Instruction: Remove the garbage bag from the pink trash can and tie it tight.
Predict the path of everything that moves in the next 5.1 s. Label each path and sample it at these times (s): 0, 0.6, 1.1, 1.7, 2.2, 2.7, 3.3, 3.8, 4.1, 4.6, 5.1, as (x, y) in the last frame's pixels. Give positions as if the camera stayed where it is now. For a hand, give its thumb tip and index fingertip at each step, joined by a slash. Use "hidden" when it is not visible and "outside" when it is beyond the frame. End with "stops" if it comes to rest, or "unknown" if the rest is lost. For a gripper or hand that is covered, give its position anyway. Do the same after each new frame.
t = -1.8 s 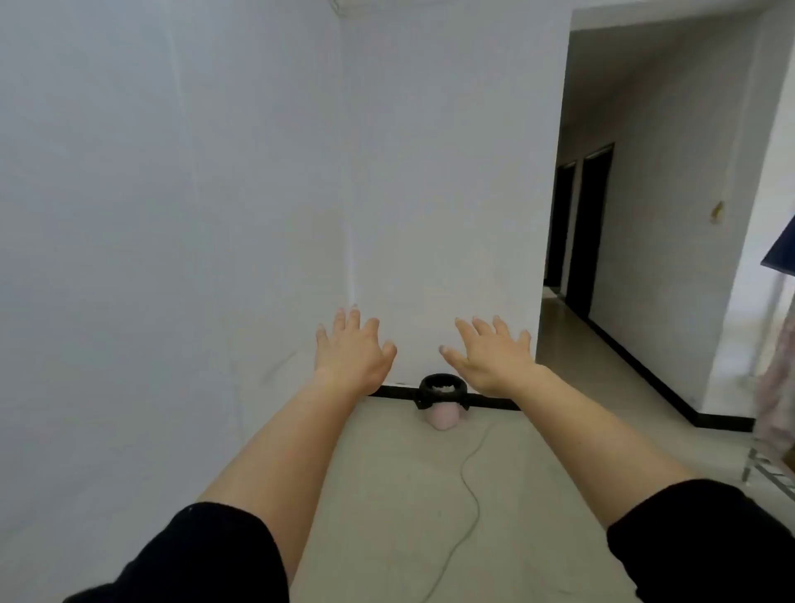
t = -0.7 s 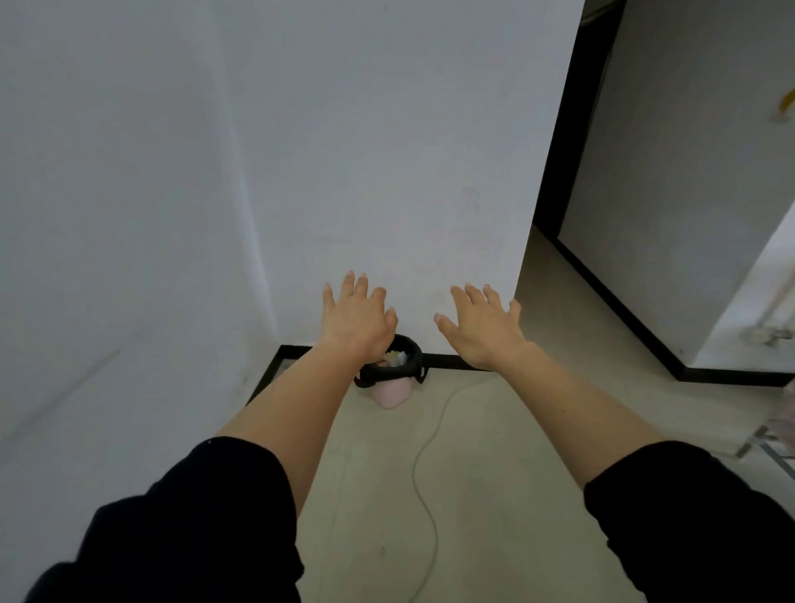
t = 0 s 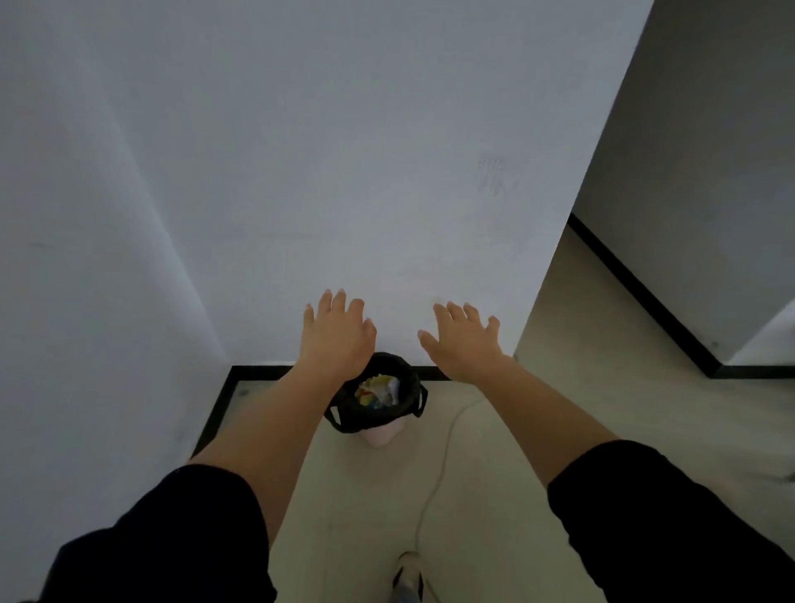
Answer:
left hand: (366, 317)/(356, 296) (349, 312)/(343, 306) (347, 368)/(342, 362) (345, 372)/(344, 379) (352, 376)/(352, 364) (369, 382)/(363, 371) (394, 407)/(397, 404) (372, 387)/(365, 396) (359, 391)/(346, 377) (353, 390)/(352, 380) (357, 373)/(354, 379)
right hand: (423, 329)/(437, 302) (400, 309)/(411, 300) (390, 365)/(397, 355) (393, 357)/(397, 354) (395, 367)/(393, 364) (379, 371)/(379, 367) (405, 383)/(410, 385) (386, 389)/(390, 362) (393, 381)/(389, 354) (393, 377)/(393, 373) (393, 358)/(392, 362)

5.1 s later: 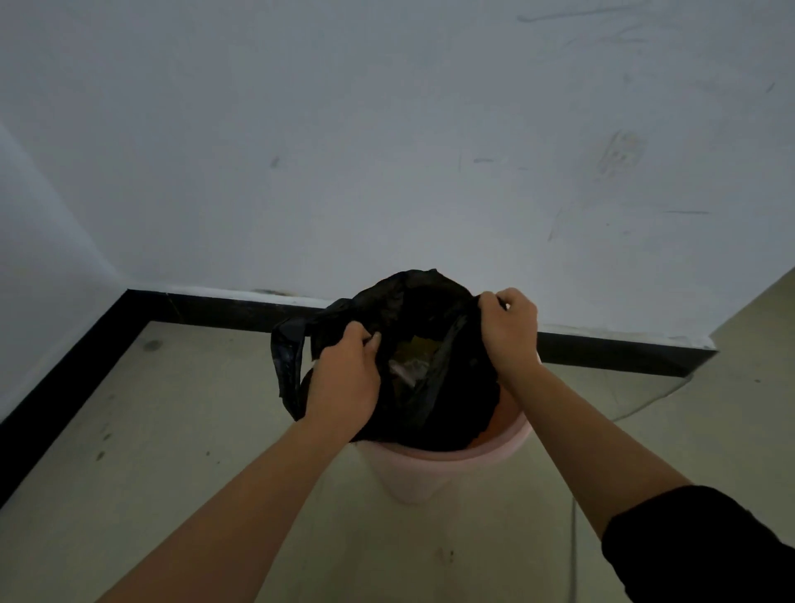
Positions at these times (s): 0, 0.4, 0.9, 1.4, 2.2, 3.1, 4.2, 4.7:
black plastic garbage bag: (410, 363) (393, 268) (98, 276) (154, 439) (154, 452) (144, 436) (108, 436) (88, 447)
left hand: (376, 328)/(367, 346) (271, 178)/(299, 197) outside (71, 402)/(97, 413) (100, 451)/(108, 454) outside outside outside
right hand: (485, 295)/(484, 307) (485, 151)/(490, 166) (198, 143)/(198, 164) (219, 385)/(227, 387) (200, 418)/(230, 416) (199, 392)/(268, 384) (229, 282)/(221, 283) (180, 259)/(162, 254)

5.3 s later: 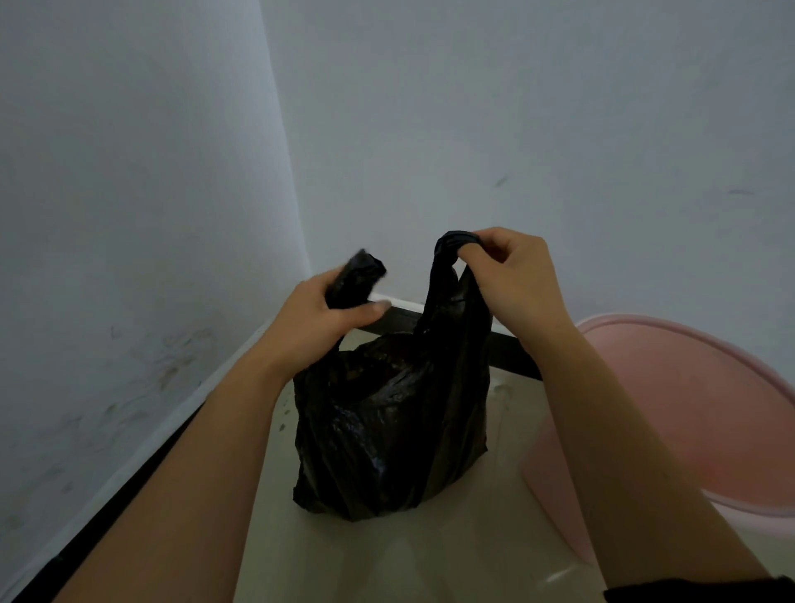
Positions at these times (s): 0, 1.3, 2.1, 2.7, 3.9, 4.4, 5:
black plastic garbage bag: (391, 416) (398, 438) (406, 441) (397, 447) stops
left hand: (386, 298)/(377, 278) (408, 299)/(418, 325) (401, 307)/(429, 335) (400, 371)/(394, 333) (384, 346)/(385, 334) (386, 324)/(403, 328) (355, 339)/(368, 346)
right hand: (462, 245)/(449, 249) (461, 240)/(457, 253) (464, 268)/(463, 284) (424, 377)/(415, 331) (420, 351)/(402, 364) (423, 299)/(409, 309) (465, 337)/(452, 340)

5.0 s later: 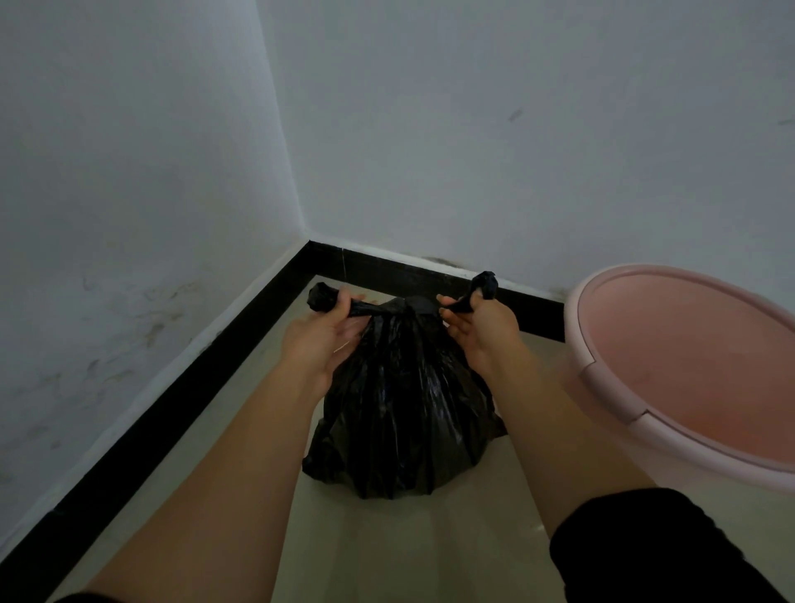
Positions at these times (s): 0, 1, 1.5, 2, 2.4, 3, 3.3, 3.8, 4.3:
black plastic garbage bag: (400, 404) (399, 399) (400, 392) (403, 417) (398, 419) (402, 420) (403, 427) (410, 430) (402, 448)
left hand: (352, 290)/(366, 298) (343, 320)/(364, 325) (316, 342)/(337, 352) (340, 319)/(353, 359) (378, 368)/(384, 358) (402, 365)/(385, 350) (425, 388)/(404, 351) (443, 372)/(414, 368) (421, 377)/(407, 395)
right hand: (471, 290)/(457, 294) (446, 314)/(427, 318) (473, 336)/(466, 334) (460, 303)/(451, 331) (424, 314)/(418, 334) (389, 308)/(402, 323) (408, 306)/(413, 316) (400, 283)/(399, 304) (430, 251)/(428, 273)

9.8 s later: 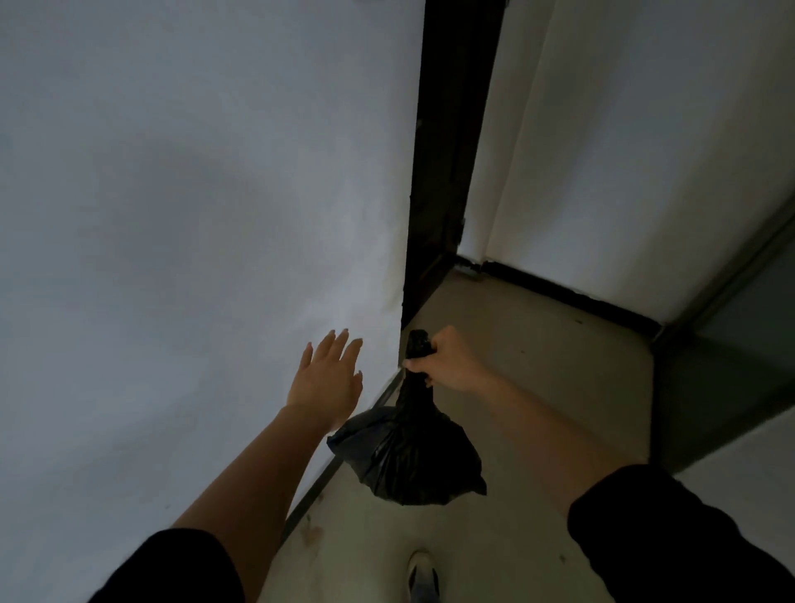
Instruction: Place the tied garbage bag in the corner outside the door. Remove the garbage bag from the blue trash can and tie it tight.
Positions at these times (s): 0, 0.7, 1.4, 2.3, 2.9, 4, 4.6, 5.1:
black plastic garbage bag: (411, 454) (409, 369) (376, 405) (386, 414) (386, 414) hidden hidden hidden
left hand: (361, 365)/(359, 329) (366, 342)/(367, 323) (352, 361)/(359, 342) (349, 368)/(353, 341) (315, 444)/(287, 419) unknown
right hand: (407, 365)/(423, 374) (410, 351)/(428, 348) (394, 391)/(396, 388) (367, 385)/(375, 373) (342, 436)/(338, 411) unknown

